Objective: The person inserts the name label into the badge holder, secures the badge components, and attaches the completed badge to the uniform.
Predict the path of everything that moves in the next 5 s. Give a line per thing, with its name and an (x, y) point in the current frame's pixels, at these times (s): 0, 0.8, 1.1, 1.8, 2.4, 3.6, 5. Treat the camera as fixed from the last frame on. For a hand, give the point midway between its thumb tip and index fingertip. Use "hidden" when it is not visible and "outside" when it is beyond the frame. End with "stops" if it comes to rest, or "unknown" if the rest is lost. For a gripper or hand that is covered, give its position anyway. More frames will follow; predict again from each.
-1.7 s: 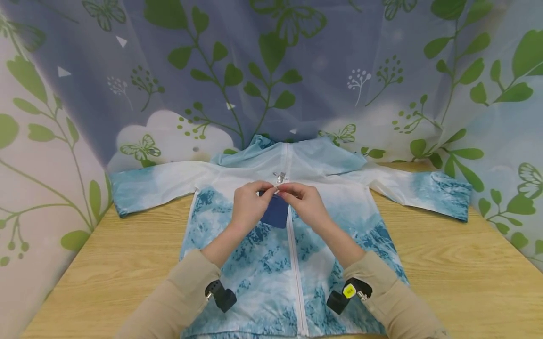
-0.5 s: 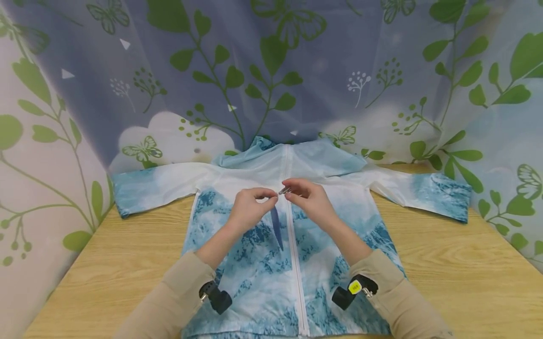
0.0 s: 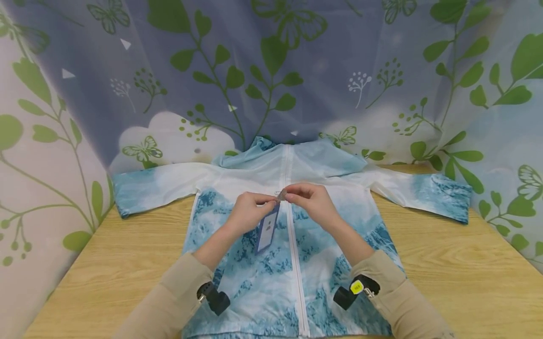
blue badge holder with metal clip: (267, 231) (270, 221) (269, 219) (269, 219) (268, 219) (277, 217) (274, 224)
left hand: (278, 199) (280, 197) (279, 196) (277, 195) (273, 193) (278, 192) (274, 188)

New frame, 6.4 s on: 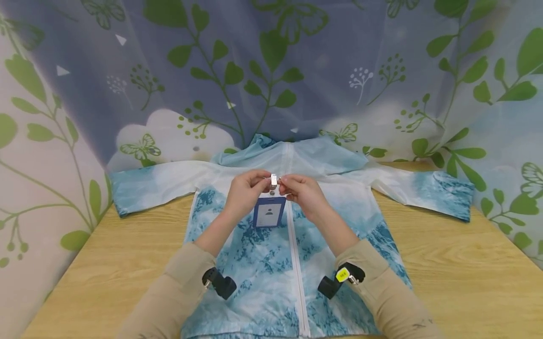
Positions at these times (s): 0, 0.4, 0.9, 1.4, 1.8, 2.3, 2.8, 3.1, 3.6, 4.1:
blue badge holder with metal clip: (269, 213) (274, 212) (280, 214) (278, 213) (277, 212) (279, 209) (289, 207) (300, 207) (306, 207) (303, 204)
left hand: (271, 177) (280, 175) (287, 177) (287, 180) (285, 178) (282, 174) (289, 171) (298, 171) (304, 172) (300, 167)
right hand: (279, 179) (286, 177) (291, 178) (291, 181) (291, 180) (291, 177) (298, 173) (305, 173) (311, 173) (326, 172)

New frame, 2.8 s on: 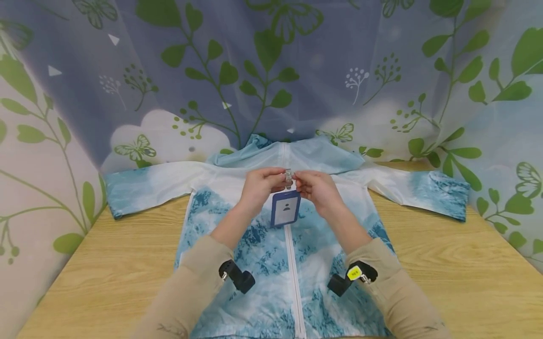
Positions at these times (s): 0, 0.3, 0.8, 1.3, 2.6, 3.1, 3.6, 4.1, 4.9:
blue badge holder with metal clip: (285, 208) (296, 208) (302, 208) (300, 205) (299, 220) (299, 221) (299, 222) (298, 221) (304, 217)
left hand: (285, 172) (294, 172) (300, 172) (297, 167) (297, 181) (296, 182) (295, 183) (295, 181) (300, 179)
right hand: (294, 174) (301, 174) (308, 174) (323, 173) (319, 187) (315, 186) (315, 184) (315, 180) (315, 179)

